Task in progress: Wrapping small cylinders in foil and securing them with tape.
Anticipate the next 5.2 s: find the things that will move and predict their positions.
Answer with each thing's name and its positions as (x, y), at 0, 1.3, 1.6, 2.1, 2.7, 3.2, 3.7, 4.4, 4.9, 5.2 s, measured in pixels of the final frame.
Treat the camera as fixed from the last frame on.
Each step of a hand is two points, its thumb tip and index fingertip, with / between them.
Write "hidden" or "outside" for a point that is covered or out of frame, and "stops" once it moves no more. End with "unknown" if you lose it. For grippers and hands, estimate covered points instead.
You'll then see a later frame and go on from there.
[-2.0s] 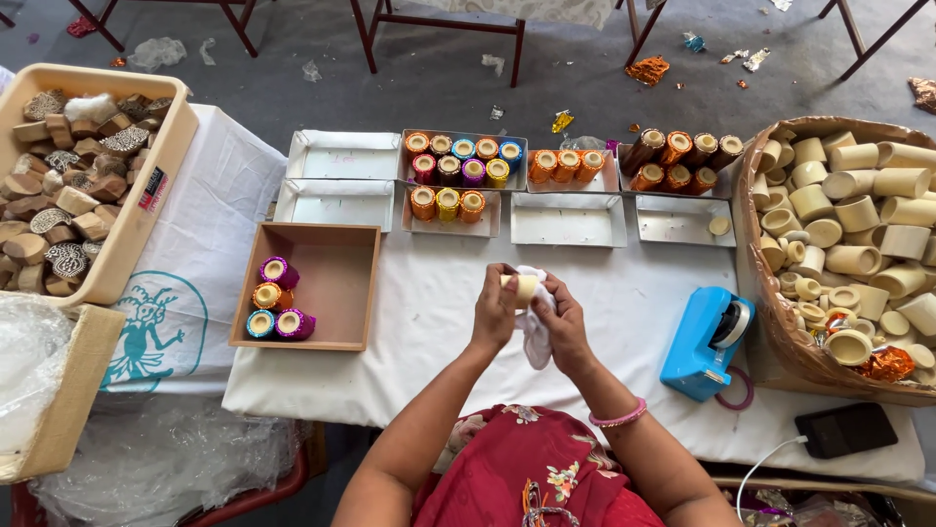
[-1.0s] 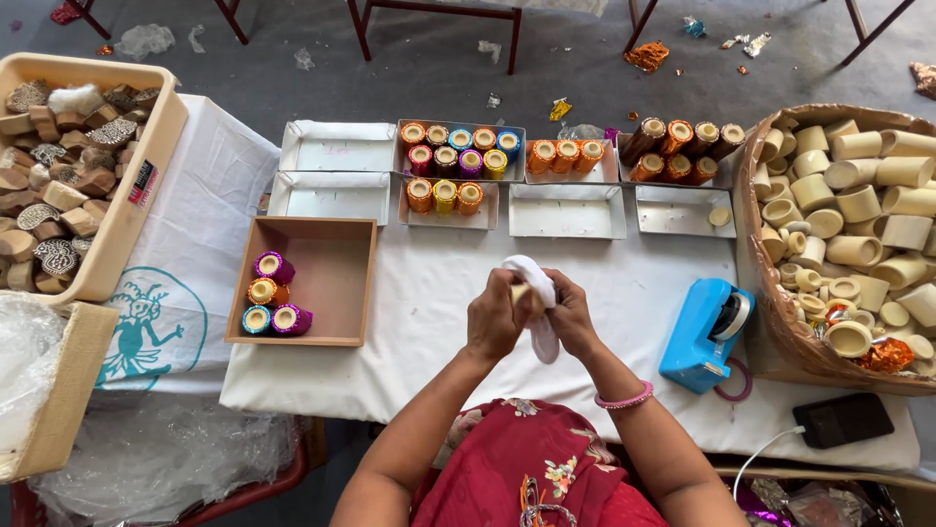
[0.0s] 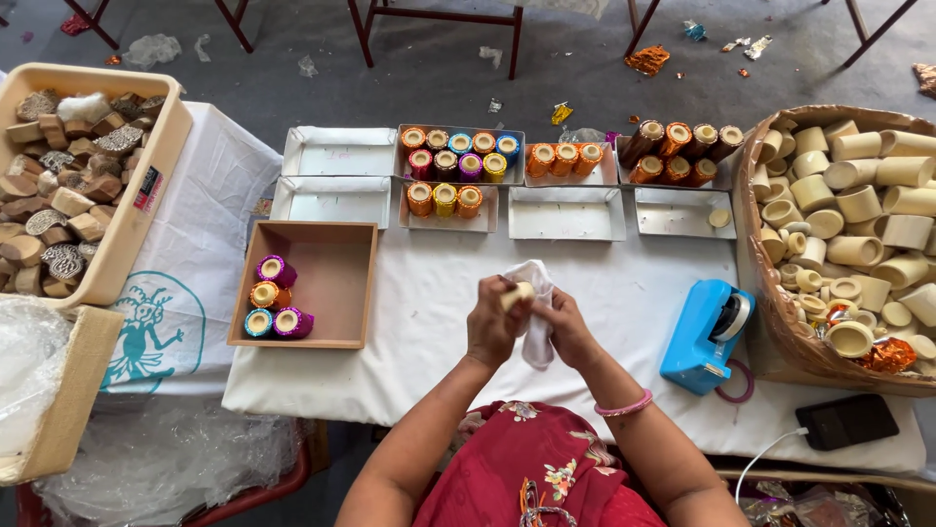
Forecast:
small cream cylinder: (516, 296) (524, 302) (518, 296) (509, 289) (501, 282) (504, 282) (507, 282) (515, 282) (493, 292) (496, 288)
white wiping cloth: (535, 310) (541, 335) (533, 313) (515, 291) (509, 266) (516, 273) (532, 299) (532, 321) (515, 276) (500, 276)
left hand: (526, 304)/(513, 288) (537, 306)/(521, 291) (509, 271)/(510, 276) (505, 279)/(520, 286) (497, 268)/(501, 273) (508, 268)/(508, 266) (492, 260)/(500, 275) (524, 290)/(510, 270) (481, 277)/(497, 297) (506, 284)/(504, 293)
right hand: (535, 299)/(523, 296) (535, 279)/(523, 290) (528, 292)/(530, 280) (515, 315)/(516, 297) (513, 284)/(514, 267) (525, 268)/(525, 254) (524, 295)/(520, 281) (534, 275)/(522, 281) (517, 300)/(520, 272) (509, 282)/(511, 273)

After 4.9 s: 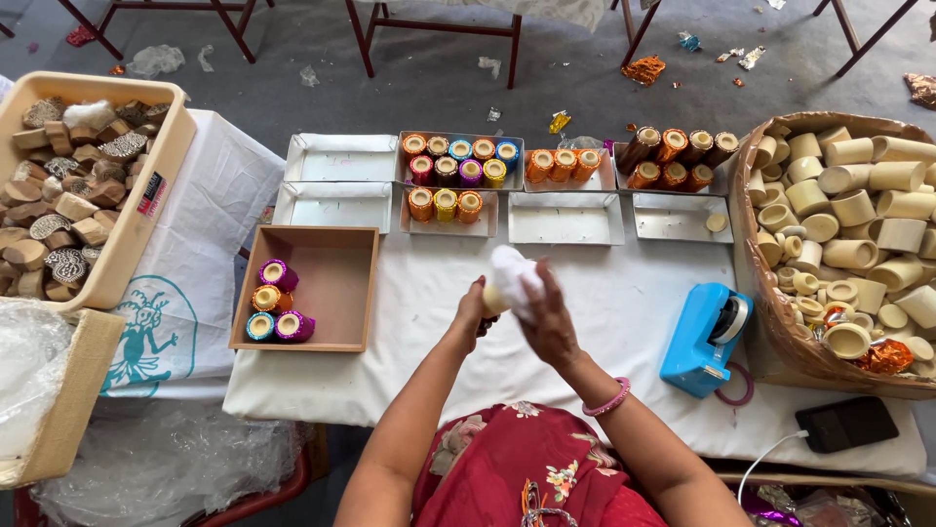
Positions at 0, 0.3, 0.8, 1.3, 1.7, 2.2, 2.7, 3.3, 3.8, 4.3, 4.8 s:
small cream cylinder: (494, 296) (497, 291) (502, 282) (516, 287) (527, 292) (516, 288) (534, 313) (519, 297) (523, 294) stops
white wiping cloth: (516, 278) (502, 278) (531, 325) (503, 271) (543, 320) (549, 300) (538, 302) (526, 286) (528, 296) (540, 328) (552, 314)
left hand: (483, 280)/(498, 301) (507, 287)/(505, 296) (494, 274)/(489, 272) (512, 287)/(503, 268) (537, 307)/(516, 290) (530, 305)/(505, 270) (527, 304)/(531, 297) (502, 287)/(505, 277) (513, 286)/(504, 285) (537, 303)/(519, 272) (528, 282)/(512, 282)
right hand: (518, 302)/(521, 275) (511, 285)/(513, 276) (527, 287)/(514, 294) (506, 294)/(509, 264) (541, 261)/(521, 279) (536, 281)/(533, 285) (533, 282)/(519, 283) (533, 299)/(533, 278) (534, 297)/(537, 276) (553, 282)/(531, 288) (542, 311)/(539, 290)

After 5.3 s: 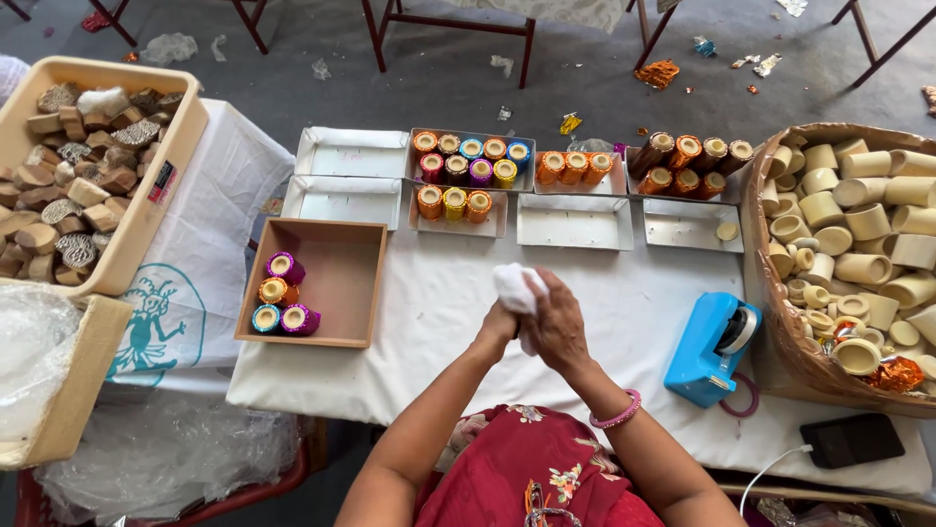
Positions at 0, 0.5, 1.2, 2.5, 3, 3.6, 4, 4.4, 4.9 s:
small cream cylinder: (544, 295) (553, 300) (541, 291) (531, 300) (534, 298) (539, 297) (516, 293) (508, 309) (542, 302)
white wiping cloth: (516, 290) (568, 313) (601, 307) (548, 330) (541, 331) (547, 333) (527, 324) (540, 283) (558, 338)
left hand: (522, 295)/(522, 292) (553, 320)/(560, 304) (525, 272)/(537, 291) (529, 297)/(528, 279) (537, 302)/(531, 279) (539, 303)/(533, 283) (521, 294)/(515, 286) (496, 290)/(506, 302) (543, 302)/(531, 291)
right hand: (521, 312)/(529, 277) (564, 269)/(543, 288) (643, 313)/(669, 289) (544, 305)/(540, 293) (542, 306)/(535, 296) (542, 304)/(533, 296) (535, 302)/(529, 295) (544, 307)/(541, 283) (554, 289)/(538, 298)

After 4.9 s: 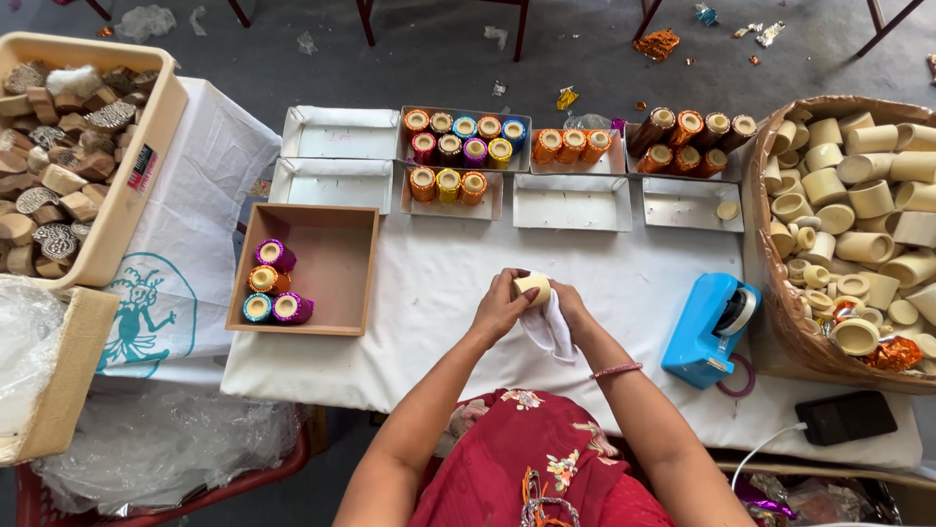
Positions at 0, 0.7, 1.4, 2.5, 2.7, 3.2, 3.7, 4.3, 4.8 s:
small cream cylinder: (534, 290) (502, 285) (515, 289) (512, 294) (529, 303) (525, 292) stops
white wiping cloth: (550, 325) (514, 269) (534, 299) (526, 297) (554, 316) (552, 286) (538, 295) (533, 281) (534, 283)
left hand: (534, 290)/(522, 278) (502, 275)/(503, 272) (523, 295)/(511, 274) (525, 299)/(519, 278) (538, 320)/(530, 286) (536, 308)/(531, 275) (533, 309)/(520, 278) (529, 313)/(518, 282) (526, 313)/(517, 281)
right hand: (546, 275)/(530, 285) (515, 293)/(527, 272) (534, 278)/(524, 278) (530, 275)/(526, 262) (541, 278)/(539, 277) (547, 283)/(550, 264) (529, 273)/(528, 260) (527, 280)/(527, 265) (531, 283)/(530, 269)

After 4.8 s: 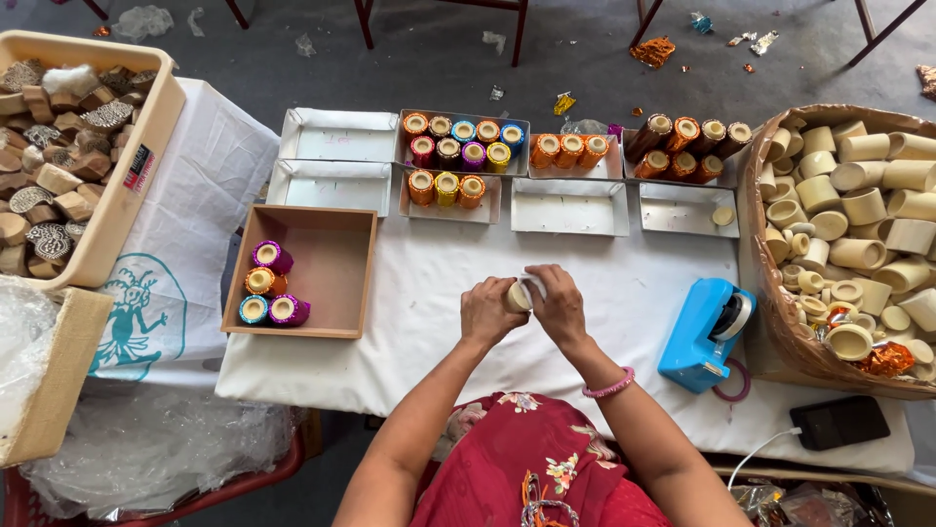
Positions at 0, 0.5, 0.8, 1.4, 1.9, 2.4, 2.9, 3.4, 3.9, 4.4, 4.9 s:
small cream cylinder: (519, 296) (525, 301) (494, 283) (498, 284) (507, 291) (503, 279) (511, 278) (519, 286) (520, 285) (529, 287) (534, 281)
white wiping cloth: (532, 285) (537, 290) (509, 289) (503, 296) (522, 293) (536, 283) (536, 308) (537, 299) (538, 298) (540, 316) (544, 322)
left hand: (524, 316)/(516, 283) (531, 321)/(519, 289) (504, 285)/(493, 280) (486, 270)/(504, 283) (495, 266)/(506, 296) (483, 263)/(493, 279) (495, 263)/(504, 274) (508, 265)/(511, 283) (516, 266)/(519, 271) (522, 270)/(519, 264) (534, 287)/(528, 256)
right hand: (529, 285)/(529, 271) (530, 289)/(530, 273) (507, 303)/(505, 283) (506, 320)/(497, 313) (521, 293)/(522, 277) (536, 277)/(535, 265) (536, 289)/(527, 283) (532, 288)/(533, 273) (535, 289)/(534, 275) stops

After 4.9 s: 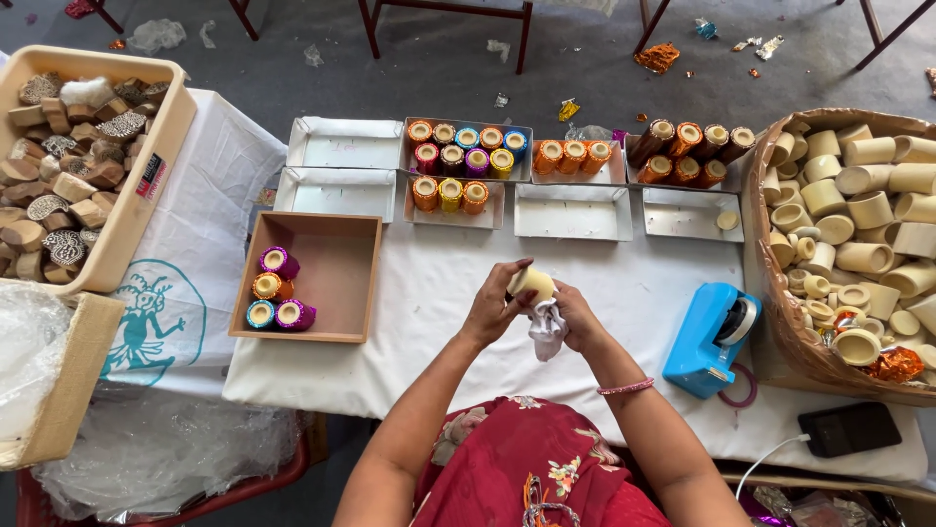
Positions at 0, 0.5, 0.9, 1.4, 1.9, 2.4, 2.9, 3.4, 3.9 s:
small cream cylinder: (534, 285) (515, 288) (522, 291) (526, 293) (524, 293) (523, 292) (525, 281) (523, 286) (522, 290)
white wiping cloth: (546, 326) (538, 289) (546, 322) (542, 292) (532, 295) (545, 309) (535, 298) (528, 299) (545, 303)
left hand: (534, 291)/(528, 260) (502, 265)/(507, 282) (520, 280)/(507, 279) (530, 303)/(528, 276) (517, 275)/(520, 289) (524, 289)/(526, 275) (520, 282)/(527, 270) (515, 276)/(521, 287) (521, 285)/(522, 278)
right hand: (540, 289)/(530, 282) (541, 300)/(534, 287) (548, 299)/(541, 291) (545, 280)/(546, 266) (522, 299)/(537, 277) (539, 282)/(537, 270) (529, 297)/(535, 275) (519, 299)/(533, 275) (540, 275)/(536, 268)

